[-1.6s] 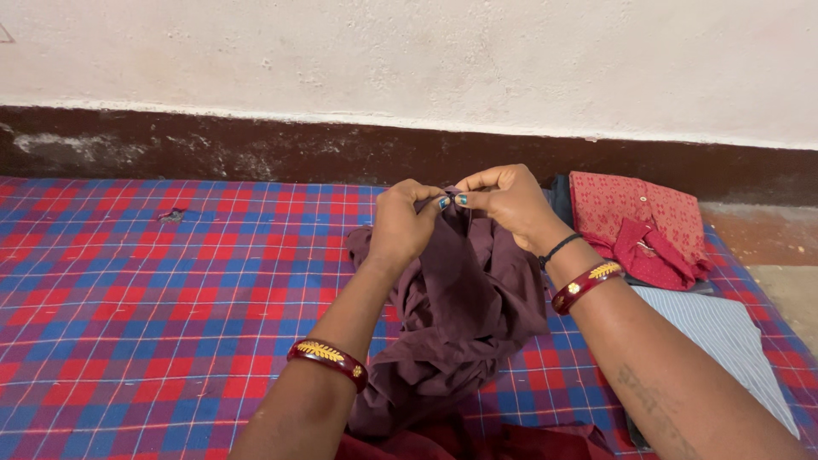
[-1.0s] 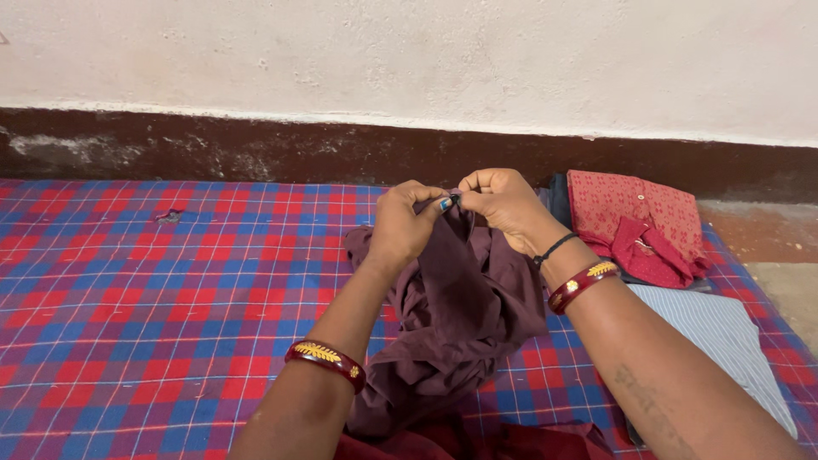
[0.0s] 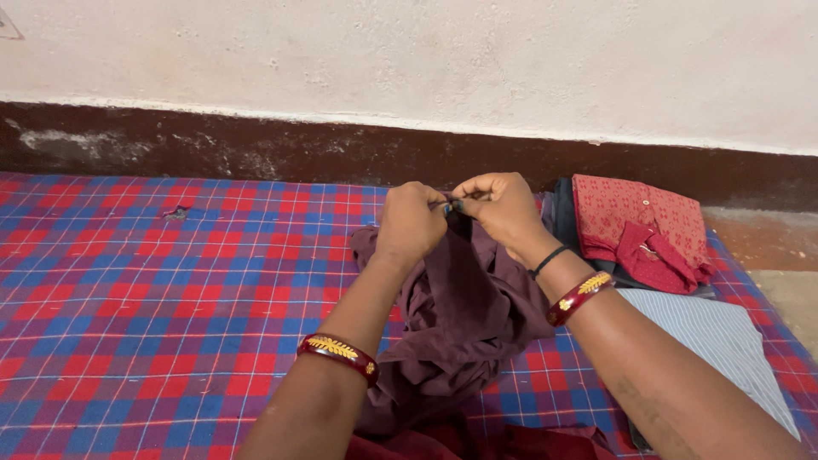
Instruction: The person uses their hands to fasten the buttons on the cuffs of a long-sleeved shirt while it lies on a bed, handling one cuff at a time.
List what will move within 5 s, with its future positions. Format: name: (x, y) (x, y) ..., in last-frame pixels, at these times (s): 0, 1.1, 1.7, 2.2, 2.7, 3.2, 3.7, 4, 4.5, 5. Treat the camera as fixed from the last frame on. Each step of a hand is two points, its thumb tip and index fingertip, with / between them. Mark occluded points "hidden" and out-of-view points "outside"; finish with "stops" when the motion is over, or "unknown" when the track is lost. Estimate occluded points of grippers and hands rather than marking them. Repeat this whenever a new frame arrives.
left hand: (443, 207)/(443, 201) (446, 198)/(450, 190) (447, 183)/(451, 174) (445, 184)/(438, 187) (437, 176)/(440, 168) (453, 179)/(452, 175) (453, 178)/(401, 168) (460, 181)/(446, 184) (457, 182)/(450, 179) (455, 177)/(457, 181)
right hand: (459, 203)/(452, 197) (456, 209)/(469, 197) (459, 188)/(459, 179) (452, 188)/(449, 182) (455, 183)/(455, 167) (473, 179)/(474, 170) (473, 178)/(476, 169) (475, 182)/(480, 174) (476, 183)/(479, 173) (471, 191)/(471, 175)

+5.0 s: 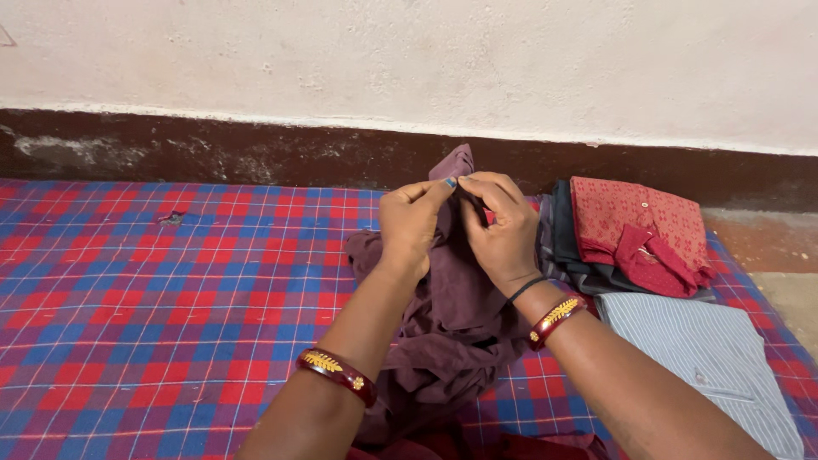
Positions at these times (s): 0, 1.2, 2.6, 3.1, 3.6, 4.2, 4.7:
left hand: (449, 183)/(451, 187) (441, 188)/(441, 199) (437, 194)/(434, 202) (437, 197)/(436, 206) (439, 200)/(440, 204) (438, 187)/(437, 190) (439, 192)/(439, 198)

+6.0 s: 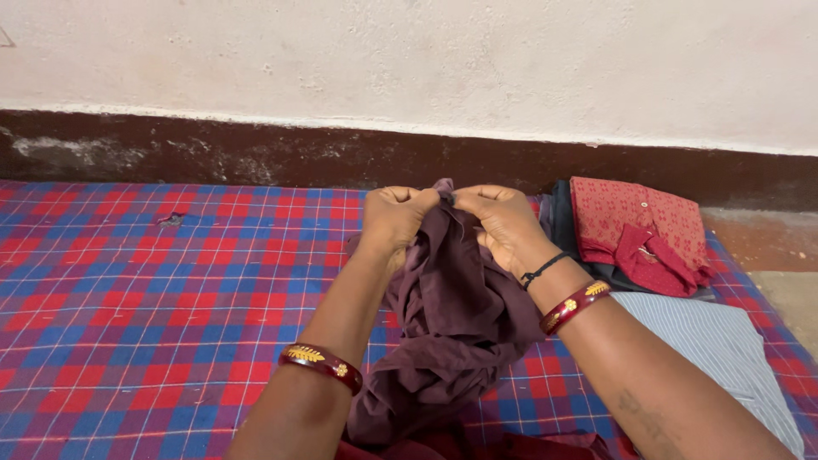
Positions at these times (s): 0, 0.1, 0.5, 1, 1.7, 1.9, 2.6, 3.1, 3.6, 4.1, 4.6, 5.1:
left hand: (438, 193)/(430, 208) (437, 193)/(431, 204) (438, 198)/(438, 203) (440, 198)/(438, 203) (443, 190)/(444, 195) (441, 195)/(441, 202) (441, 200)/(439, 204) (446, 197)/(447, 206) (444, 199)/(440, 206) (446, 205)/(444, 211) (452, 197)/(454, 199) (446, 191)/(444, 197)
right hand: (459, 198)/(455, 194) (455, 201)/(454, 202) (461, 199)/(459, 201) (462, 199)/(461, 197) (469, 196)/(463, 190) (466, 197)/(459, 189) (456, 187)/(448, 178) (460, 197)/(460, 191) stops

